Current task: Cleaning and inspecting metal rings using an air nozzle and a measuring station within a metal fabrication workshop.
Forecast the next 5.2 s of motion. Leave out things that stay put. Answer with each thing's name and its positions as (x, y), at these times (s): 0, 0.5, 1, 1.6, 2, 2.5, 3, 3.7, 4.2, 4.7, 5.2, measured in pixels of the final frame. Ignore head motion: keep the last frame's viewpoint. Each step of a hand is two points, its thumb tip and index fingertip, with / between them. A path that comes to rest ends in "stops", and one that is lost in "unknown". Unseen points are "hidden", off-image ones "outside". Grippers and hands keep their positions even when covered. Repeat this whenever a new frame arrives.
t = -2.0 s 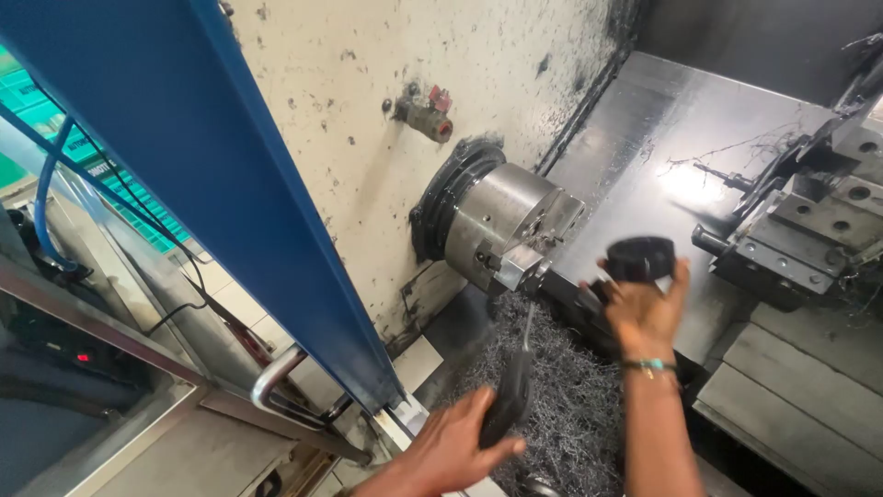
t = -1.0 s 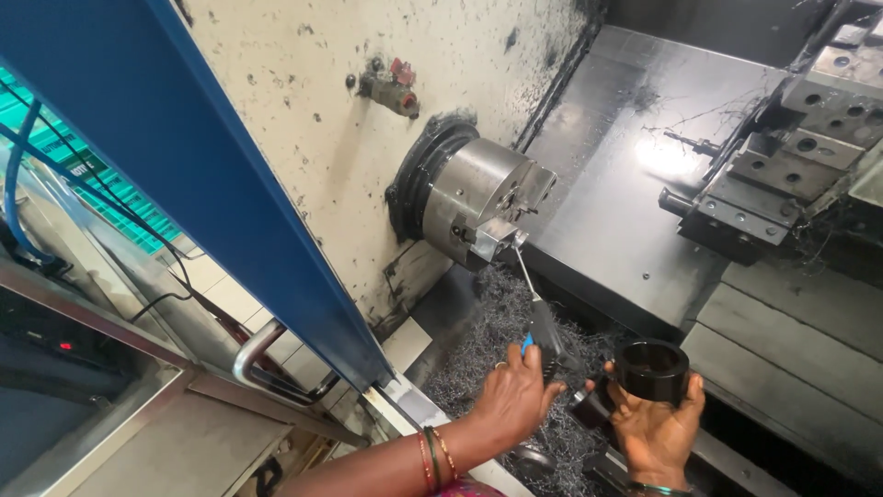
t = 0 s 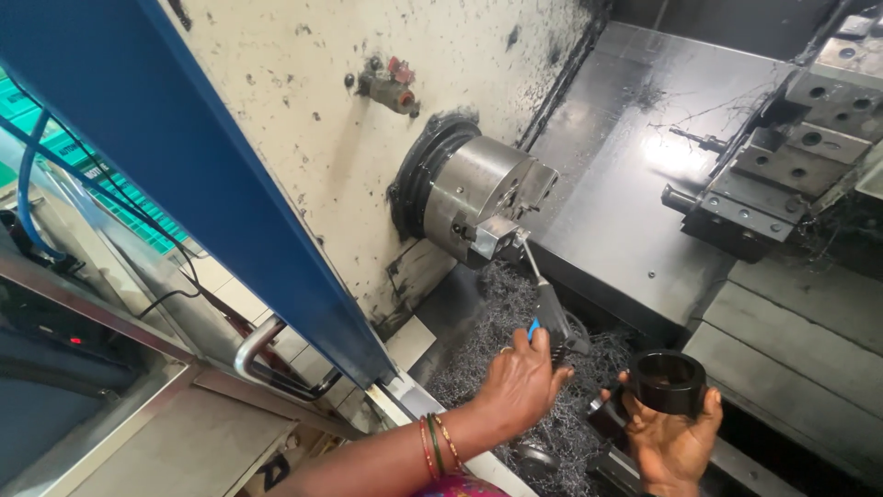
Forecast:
air blow gun: (550, 318) (525, 319) (339, 404) (270, 386) (273, 385) (271, 378) (276, 378) (266, 385) (270, 390) stops
black metal ring: (668, 380) (649, 373) (582, 301) (537, 242) (528, 230) (528, 230) (531, 244) (526, 230) stops
black metal ring: (608, 416) (600, 411) (572, 351) (549, 302) (552, 291) (558, 304) (569, 316) (561, 309) stops
blue sliding machine door: (166, 221) (166, 221) (166, 221) (114, 181) (115, 185) (110, 182) (148, 187) (120, 201) (121, 201) (127, 200) (126, 196)
left hand: (569, 371)/(535, 343) (542, 361)/(509, 335) (344, 438)/(344, 418) (300, 382)/(287, 362) (303, 377)/(285, 365) (294, 374)/(283, 360) (297, 376)/(281, 359) (305, 375)/(285, 369) stops
right hand: (721, 393)/(654, 362) (698, 378)/(641, 353) (613, 311)/(586, 298) (561, 266)/(562, 248) (547, 257)/(561, 240) (545, 255)/(571, 239) (554, 267)/(578, 250) (540, 261)/(568, 242) stops

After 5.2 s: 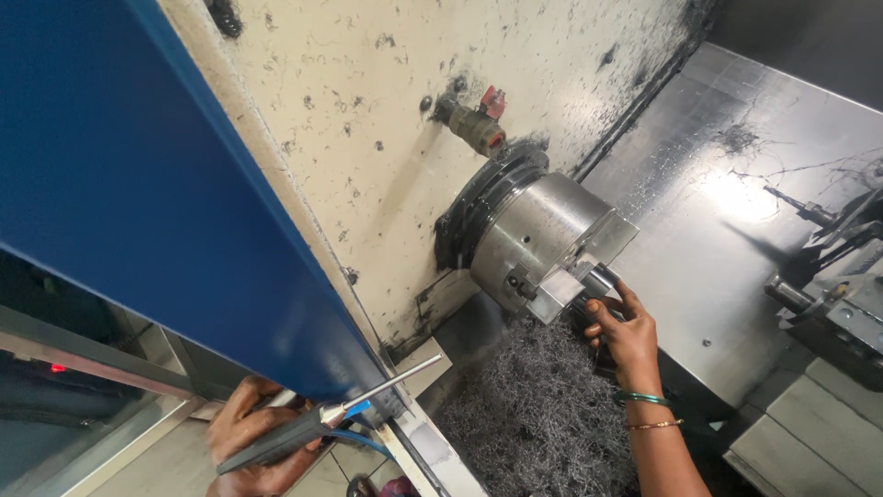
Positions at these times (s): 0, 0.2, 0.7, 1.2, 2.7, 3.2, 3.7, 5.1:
air blow gun: (287, 435) (287, 434) (287, 432) (286, 436) (366, 316) (346, 316) (424, 418) outside
black metal ring: (592, 287) (593, 287) (593, 286) (594, 288) (521, 445) (521, 445) (521, 445) hidden
black metal ring: (606, 358) (606, 357) (604, 357) (602, 354) outside outside hidden outside
blue sliding machine door: (138, 221) (138, 221) (138, 219) (147, 219) (359, 275) (228, 206) (226, 229) outside
left hand: (320, 427)/(305, 409) (318, 429)/(306, 410) (321, 428)/(308, 407) (322, 422)/(308, 407) (359, 348)/(359, 316) (355, 353)/(352, 317) (423, 466)/(416, 413) outside

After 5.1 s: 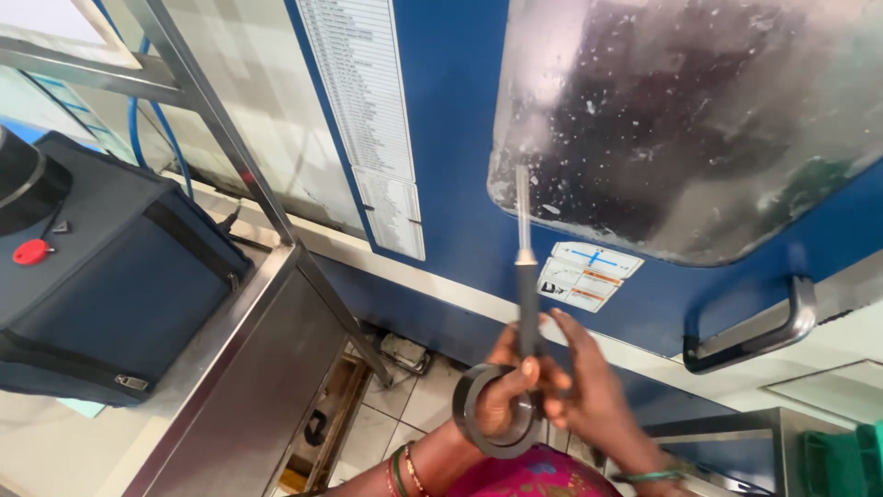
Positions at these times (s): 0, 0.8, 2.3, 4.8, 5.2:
air blow gun: (528, 311) (631, 402) (608, 414) hidden hidden
black metal ring: (495, 410) (469, 328) (450, 327) outside outside
left hand: (531, 364)/(540, 318) (493, 290)/(497, 284) (479, 295)/(487, 284) outside outside
right hand: (550, 378)/(559, 321) (672, 460)/(669, 438) (654, 457)/(645, 448) (527, 344)/(523, 323) outside

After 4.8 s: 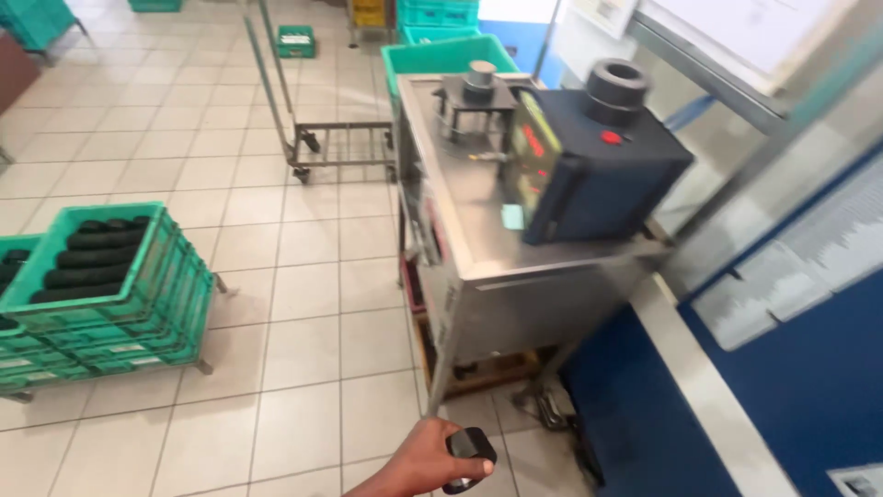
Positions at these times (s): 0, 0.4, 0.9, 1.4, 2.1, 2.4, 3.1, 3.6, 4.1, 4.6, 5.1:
black metal ring: (468, 458) (288, 392) (288, 301) (369, 196) (412, 97) (441, 77) (453, 83) (451, 84) (452, 84) (452, 83) (447, 41)
left hand: (483, 465)/(468, 460) (294, 373)/(302, 385) (281, 276)/(298, 298) (363, 169)/(381, 192) (405, 95)/(405, 113) (428, 103)/(439, 109) (443, 102)/(447, 120) (444, 105)/(453, 123) (445, 103)/(450, 122) (444, 99)/(448, 118) (423, 65)/(435, 37)
right hand: (711, 473)/(721, 456) (370, 385)/(386, 352) (266, 330)/(292, 260) (344, 206)/(386, 176) (392, 102)/(445, 83) (426, 83)/(468, 59) (438, 83)/(478, 71) (434, 80)/(482, 76) (434, 86)/(477, 73) (428, 89)/(477, 71) (424, 46)/(470, 34)

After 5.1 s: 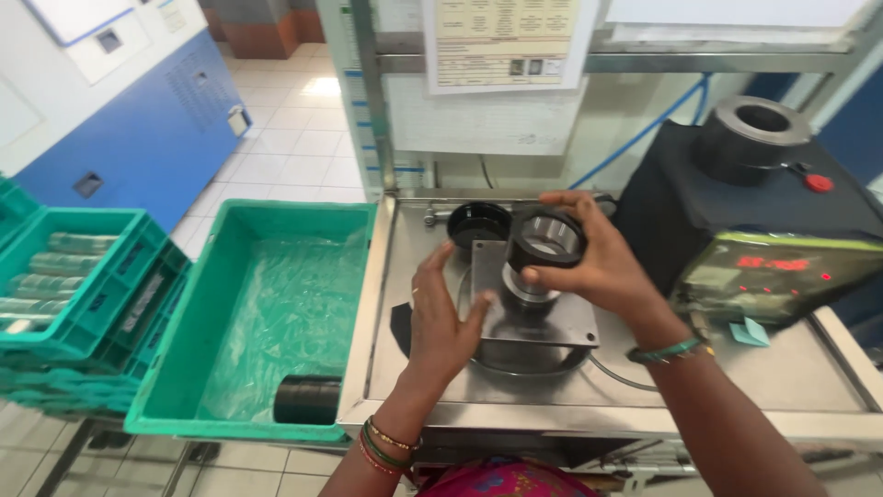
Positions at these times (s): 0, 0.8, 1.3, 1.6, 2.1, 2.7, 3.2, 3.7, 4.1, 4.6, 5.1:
black metal ring: (546, 242) (507, 335) (533, 261) (536, 257) (531, 263) (530, 268) (540, 267) (543, 265) (529, 252) (319, 413) (234, 418)
left hand: (496, 297)/(451, 252) (492, 308)/(491, 298) (483, 300)/(467, 298) (481, 288)/(485, 295) (480, 286)/(487, 295) (482, 288)/(489, 299) (486, 288)/(490, 292) (486, 281)/(495, 296) (505, 307)/(449, 230) (338, 427)/(350, 381) (226, 404)/(253, 379)
right hand: (527, 280)/(544, 204) (481, 379)/(507, 282) (514, 284)/(538, 213) (513, 281)/(538, 214) (503, 278)/(541, 226) (529, 295)/(524, 230) (538, 307)/(534, 221) (519, 288)/(550, 221) (512, 286)/(521, 210) (432, 354)/(424, 345) (408, 351)/(424, 338)

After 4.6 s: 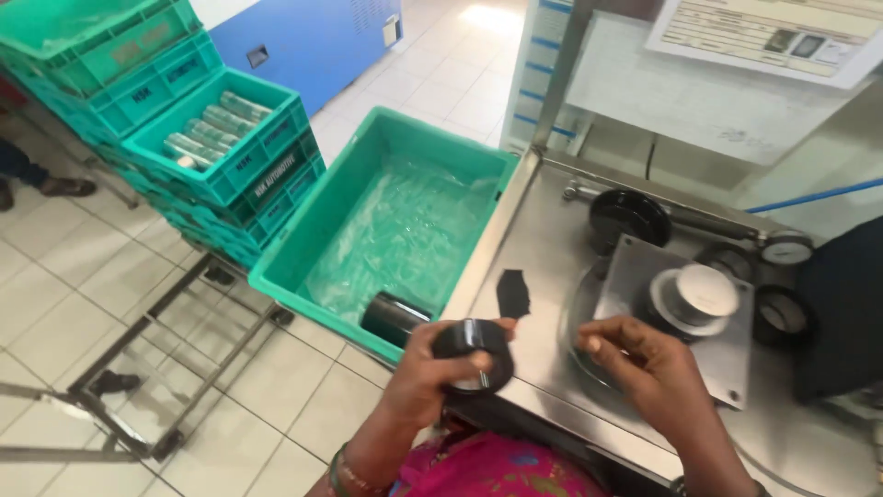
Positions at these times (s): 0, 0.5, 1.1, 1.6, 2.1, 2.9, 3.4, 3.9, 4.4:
black metal ring: (473, 355) (374, 314) (397, 314) (414, 312) (477, 253) (486, 228) (403, 245) (308, 262) (317, 287)
small black cloth: (513, 294) (541, 318) (656, 262) (645, 253) (680, 222) (514, 258) (442, 246) (336, 267) (442, 231)
left hand: (491, 377)/(507, 338) (385, 308)/(405, 294) (373, 289)/(411, 295) (387, 287)/(421, 298) (453, 236)/(477, 233) (505, 225)/(510, 227) (424, 287)/(415, 232) (316, 239)/(359, 260) (335, 296)/(342, 273)
right hand: (585, 344)/(573, 330) (539, 326)/(558, 320) (661, 256)/(653, 246) (651, 258)/(642, 253) (689, 214)/(680, 215) (529, 240)/(521, 235) (445, 219)/(435, 225) (361, 273)/(353, 258) (478, 213)/(473, 202)

